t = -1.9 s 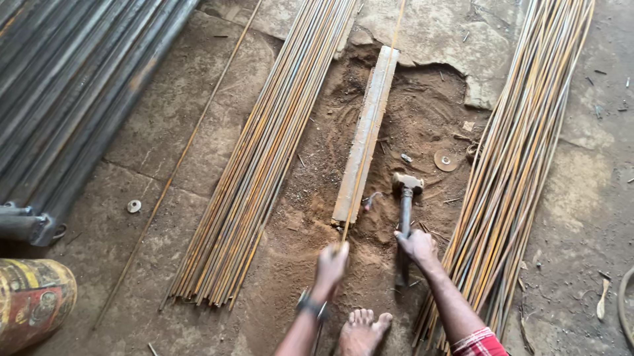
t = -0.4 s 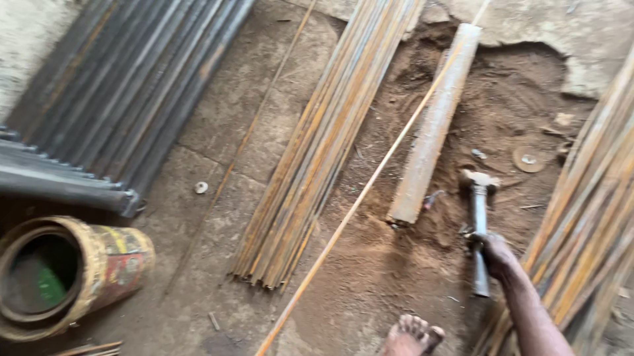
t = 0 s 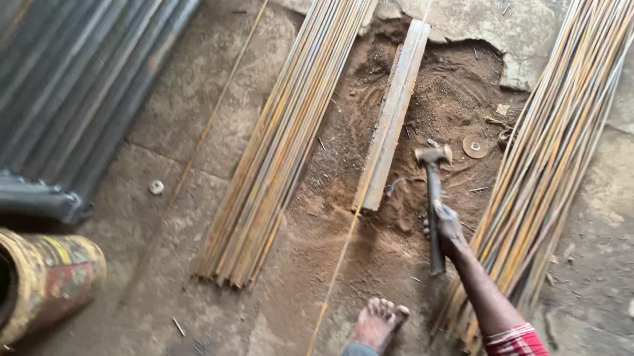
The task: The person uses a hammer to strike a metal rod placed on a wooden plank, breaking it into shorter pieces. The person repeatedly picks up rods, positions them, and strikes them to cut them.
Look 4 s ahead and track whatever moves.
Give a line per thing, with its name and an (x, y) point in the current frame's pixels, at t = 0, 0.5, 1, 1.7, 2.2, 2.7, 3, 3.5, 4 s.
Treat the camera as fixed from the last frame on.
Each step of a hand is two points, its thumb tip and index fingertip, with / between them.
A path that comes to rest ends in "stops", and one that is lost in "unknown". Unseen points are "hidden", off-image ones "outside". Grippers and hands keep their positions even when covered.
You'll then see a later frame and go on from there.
metal-handled hammer: (434, 193) (414, 153) (421, 133) (426, 140) (423, 126) (430, 94) (427, 115) (427, 165) (431, 165)
long thin rusty metal rod: (369, 178) (370, 182) (373, 182) (378, 180) (377, 176) (374, 178) (373, 176) (348, 176) (417, 150)
left hand: (368, 295)/(368, 295) (380, 295)/(386, 304) (379, 297)/(379, 305) (373, 295)/(375, 300) (370, 298)/(378, 296) (372, 293)/(372, 296) (368, 296)/(371, 302) (367, 294)/(369, 303) (353, 301)/(359, 304)
right hand: (438, 200)/(427, 206) (420, 171)/(423, 169) (423, 148)/(424, 155) (427, 156)/(430, 163) (426, 136)/(427, 147) (432, 113)/(433, 122) (427, 127)/(426, 137) (423, 168)/(430, 175) (423, 174)/(434, 173)

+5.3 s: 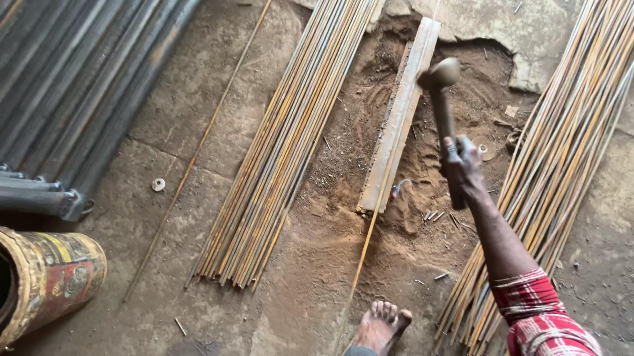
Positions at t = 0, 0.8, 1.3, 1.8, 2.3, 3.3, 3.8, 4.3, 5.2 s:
metal-handled hammer: (445, 121) (445, 113) (463, 87) (440, 100) (446, 114) (438, 190) hidden hidden (465, 139)
long thin rusty metal rod: (383, 188) (389, 188) (389, 183) (389, 181) (389, 180) (404, 124) (549, 56) (575, 47) (394, 161)
left hand: (395, 303)/(399, 314) (409, 328)/(395, 327) (388, 297)/(396, 309) (378, 298)/(381, 305) (372, 301)/(371, 310) (391, 296)/(378, 271) (516, 131)/(552, 113) (559, 127)/(595, 102) (391, 319)/(406, 304)
right hand: (449, 138)/(446, 147) (451, 128)/(450, 138) (459, 111)/(457, 115) (446, 113)/(445, 121) (447, 129)/(443, 132) (429, 203)/(441, 206) (427, 204)/(434, 204) (428, 207)/(428, 205) (458, 166)/(456, 168)

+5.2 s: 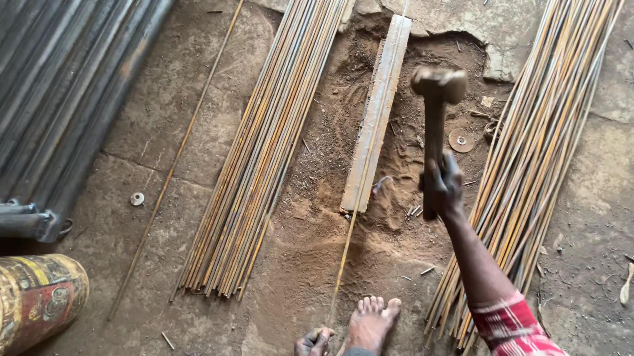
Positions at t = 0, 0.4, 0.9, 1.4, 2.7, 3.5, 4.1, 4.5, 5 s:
metal-handled hammer: (434, 133) (414, 126) (407, 122) (419, 185) (415, 185) (406, 151) (396, 134) (417, 187) (398, 148)
long thin rusty metal rod: (369, 158) (369, 161) (369, 159) (409, 105) (384, 123) (378, 125) (378, 123) (416, 92) (488, 45)
left hand: (377, 316)/(390, 300) (381, 319)/(389, 303) (388, 312)/(385, 309) (387, 255)/(398, 241) (354, 243)/(365, 250) (347, 245)/(354, 254) (348, 250)/(355, 255) (392, 249)/(404, 231) (451, 112)/(515, 86)
right hand: (428, 160)/(427, 162) (422, 142)/(421, 144) (412, 138)/(414, 141) (418, 192)/(422, 194) (416, 192)/(417, 198) (412, 172)/(411, 173) (409, 144)/(408, 151) (420, 193)/(422, 200) (412, 205)/(418, 206)

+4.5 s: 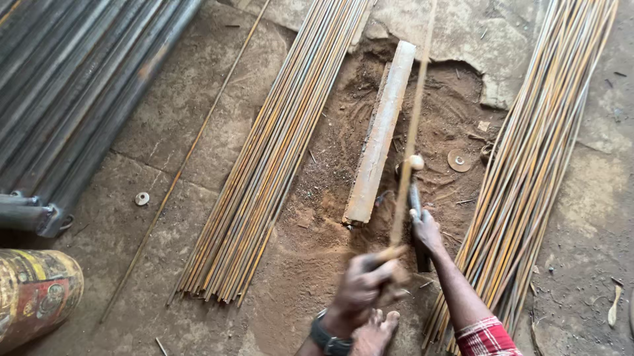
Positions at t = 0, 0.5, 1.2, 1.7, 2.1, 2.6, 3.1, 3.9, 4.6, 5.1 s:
metal-handled hammer: (415, 203) (398, 165) (400, 161) (539, 308) stops
long thin rusty metal rod: (416, 114) (490, 76) (496, 80) (384, 185) (453, 270) outside (529, 188) (381, 190) (478, 92) (573, 82)
left hand: (392, 261)/(403, 244) (459, 132)/(513, 112) (480, 136)/(515, 149) outside/(319, 348) outside outside outside (443, 354)/(437, 333) (476, 200)/(499, 188) (545, 141)/(585, 136)
right hand: (414, 210)/(416, 216) (408, 221)/(412, 222) (398, 227)/(408, 222) (405, 237)/(420, 228) (428, 212)/(491, 170) (530, 91)/(539, 99) (566, 47)/(568, 56) (376, 203)/(365, 209) (439, 132)/(428, 131) (424, 212)/(422, 212)

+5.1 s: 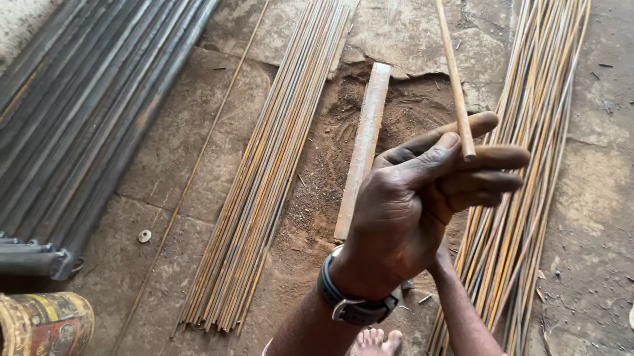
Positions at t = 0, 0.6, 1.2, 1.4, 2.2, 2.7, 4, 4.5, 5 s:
metal-handled hammer: (406, 284) (391, 236) (380, 200) (370, 216) (334, 226) (319, 212) (415, 297) (381, 236) (355, 185)
long thin rusty metal rod: (454, 74) (442, 84) (370, 147) (368, 146) (369, 143) (373, 144) (417, 125) (372, 192) (369, 205)
left hand: (438, 139)/(482, 130) (429, 129)/(466, 126) (352, 248)/(349, 247) (353, 232)/(354, 235) (357, 229)/(349, 233) (358, 232)/(349, 233) (424, 182)/(444, 169) (373, 350)/(377, 332) (385, 346)/(404, 331)
right hand: (416, 220)/(416, 221) (398, 239)/(406, 233) (411, 214)/(402, 223) (421, 233)/(407, 245) (407, 235)/(411, 237) (406, 215)/(407, 215) (416, 240)/(424, 242) (412, 241)/(421, 247) (424, 199)/(425, 204)

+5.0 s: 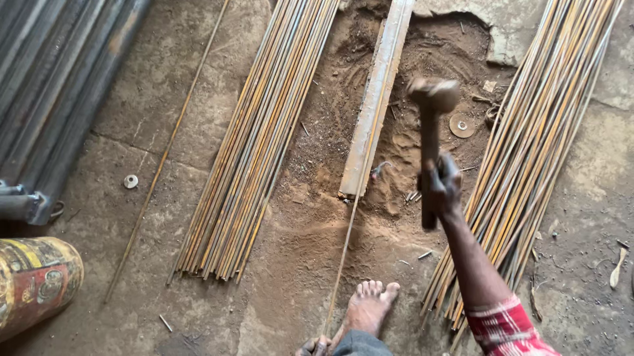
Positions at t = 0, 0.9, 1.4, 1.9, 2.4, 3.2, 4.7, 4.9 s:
metal-handled hammer: (430, 143) (417, 174) (407, 138) (408, 158) (409, 179) (407, 132) (427, 239) (426, 240)
long thin rusty metal rod: (364, 163) (381, 128) (522, 29) (503, 28) (378, 129) (370, 132) (558, 4) (554, 8)
left hand: (368, 302)/(387, 288) (359, 282)/(364, 269) (509, 121)/(550, 69) (487, 104)/(536, 97) (343, 283)/(355, 286) (332, 285)/(334, 303) (528, 104)/(580, 84) (530, 101)/(573, 88)
right hand: (428, 162)/(428, 167) (419, 178)/(419, 182) (408, 190)/(414, 193) (404, 191)/(410, 196) (407, 186)/(411, 195) (412, 142)/(412, 148) (404, 189)/(413, 189) (404, 187)/(413, 187)

